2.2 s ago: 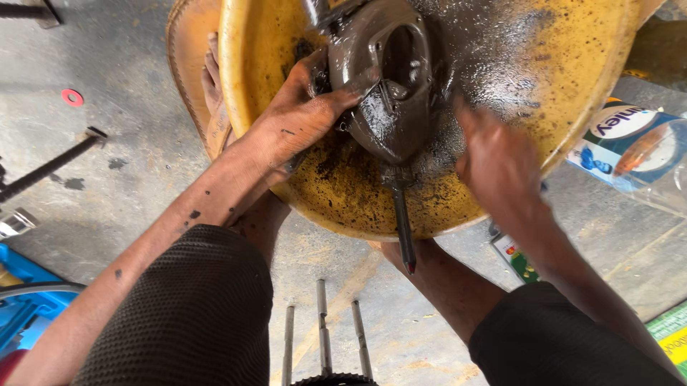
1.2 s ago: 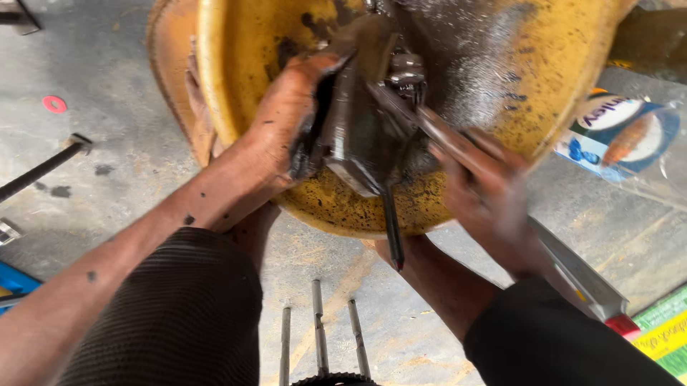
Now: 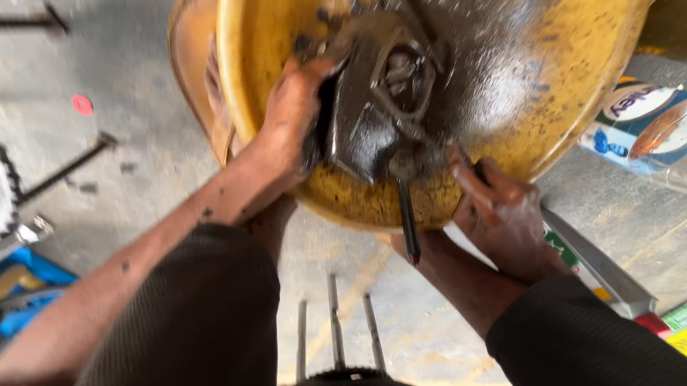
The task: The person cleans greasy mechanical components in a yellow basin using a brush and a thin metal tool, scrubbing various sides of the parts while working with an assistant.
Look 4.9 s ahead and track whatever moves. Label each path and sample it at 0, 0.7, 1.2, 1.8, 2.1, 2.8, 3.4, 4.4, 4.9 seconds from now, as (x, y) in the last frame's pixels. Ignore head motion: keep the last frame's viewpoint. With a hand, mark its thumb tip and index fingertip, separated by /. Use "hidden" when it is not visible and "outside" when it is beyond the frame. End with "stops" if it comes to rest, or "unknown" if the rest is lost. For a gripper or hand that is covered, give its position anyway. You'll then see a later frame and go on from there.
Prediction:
greasy metal engine cover: (378, 94) (382, 93) (378, 98) (378, 85) (382, 101) (387, 93) (374, 82) (382, 84) (401, 59)
small grimy toothbrush: (440, 148) (414, 113) (413, 129) (448, 149) (485, 141) (453, 79) (426, 40) (405, 139) (452, 60)
left hand: (332, 64)/(323, 65) (332, 68)/(335, 62) (334, 67)/(343, 71) (331, 62)/(321, 58) (348, 63)/(330, 61) (351, 74)/(344, 28) (326, 42)/(338, 41) (330, 47)/(335, 28) (358, 72)/(357, 34)
right hand: (465, 178)/(440, 141) (444, 173)/(428, 133) (447, 178)/(426, 143) (474, 183)/(452, 151) (509, 181)/(496, 149) (467, 142)/(461, 122) (437, 143)/(441, 103) (454, 149)/(456, 114) (497, 149)/(490, 117)

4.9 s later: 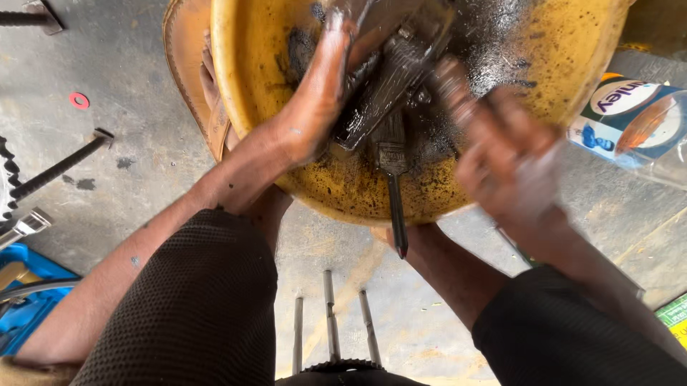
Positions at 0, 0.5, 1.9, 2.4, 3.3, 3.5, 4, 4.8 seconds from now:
greasy metal engine cover: (392, 70) (418, 69) (393, 69) (392, 66) (377, 53) (375, 58) (377, 65) (372, 71)
small grimy toothbrush: (440, 70) (479, 106) (453, 79) (415, 124) (409, 115) (422, 96) (432, 95) (472, 93)
left hand: (350, 83)/(350, 46) (395, 154)/(391, 46) (391, 115)/(372, 10) (362, 114)/(355, 36) (386, 112)/(347, 15) (389, 101)/(338, 12) (342, 118)/(330, 30) (325, 124)/(315, 61)
right hand: (486, 153)/(477, 123) (492, 142)/(477, 113) (468, 118)/(459, 81) (438, 162)/(424, 128) (432, 144)/(429, 109) (435, 147)/(438, 114) (435, 155)/(444, 121) (488, 122)/(487, 97)

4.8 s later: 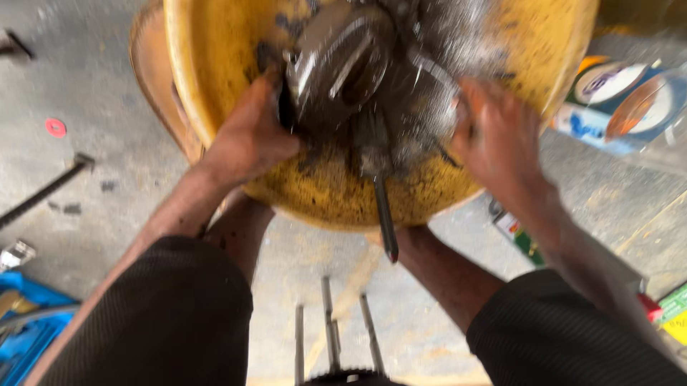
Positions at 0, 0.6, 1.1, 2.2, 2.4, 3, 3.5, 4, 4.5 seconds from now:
greasy metal engine cover: (338, 64) (322, 73) (349, 64) (343, 49) (343, 49) (343, 68) (339, 58) (338, 73) (335, 73)
small grimy toothbrush: (445, 78) (439, 87) (408, 120) (360, 139) (359, 133) (390, 95) (382, 80) (377, 90) (376, 77)
left hand: (295, 125)/(278, 59) (309, 121)/(279, 64) (271, 46)/(313, 42) outside (231, 1)/(284, 9) (249, 8)/outside (263, 22)/outside (276, 27)/(291, 11) (283, 48)/(290, 26)
right hand: (465, 107)/(460, 81) (455, 129)/(449, 103) (429, 156)/(417, 139) (411, 169)/(381, 150) (415, 169)/(391, 150) (426, 183)/(407, 166) (415, 120)/(407, 99) (404, 129)/(402, 102) (407, 140)/(393, 116)

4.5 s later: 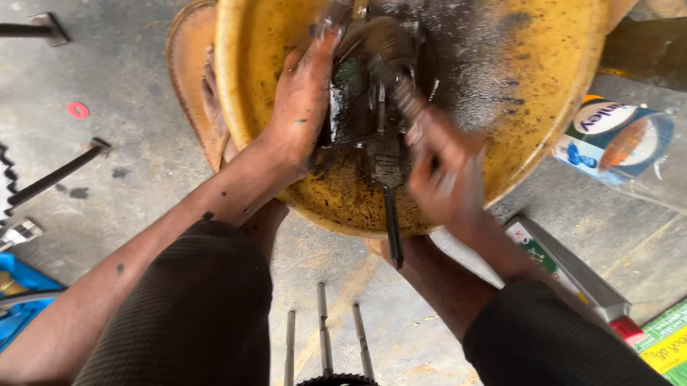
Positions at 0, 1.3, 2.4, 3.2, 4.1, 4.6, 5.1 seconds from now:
greasy metal engine cover: (367, 80) (373, 79) (399, 65) (427, 53) (411, 63) stops
small grimy toothbrush: (401, 88) (418, 106) (449, 113) (476, 96) (417, 136) (458, 67) (401, 149)
left hand: (327, 51)/(326, 32) (346, 67)/(344, 36) (356, 93)/(377, 36) (399, 50)/(416, 28) (393, 50)/(406, 36) (381, 47)/(402, 22) (398, 35)/(417, 33)
right hand: (424, 150)/(415, 126) (442, 153)/(432, 129) (466, 143)/(455, 123) (489, 137)/(477, 111) (428, 175)/(418, 151) (467, 121)/(470, 117) (437, 168)/(427, 157)

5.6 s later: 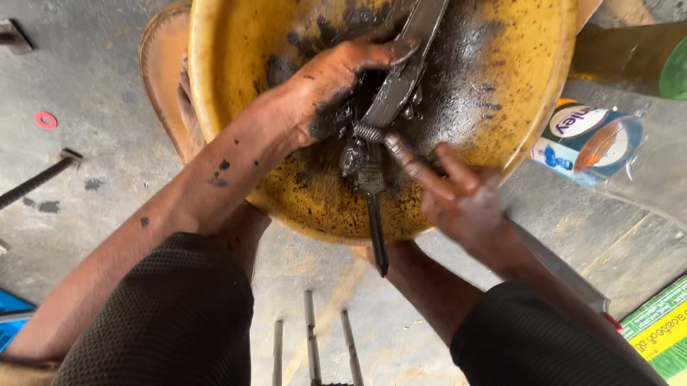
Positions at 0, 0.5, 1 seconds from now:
small grimy toothbrush: (395, 146) (425, 106) (406, 125)
left hand: (391, 51)/(404, 42) (402, 59)/(401, 42) (404, 64)/(399, 44)
right hand: (437, 175)/(427, 153) (458, 148)/(456, 133) (446, 178)/(427, 141)

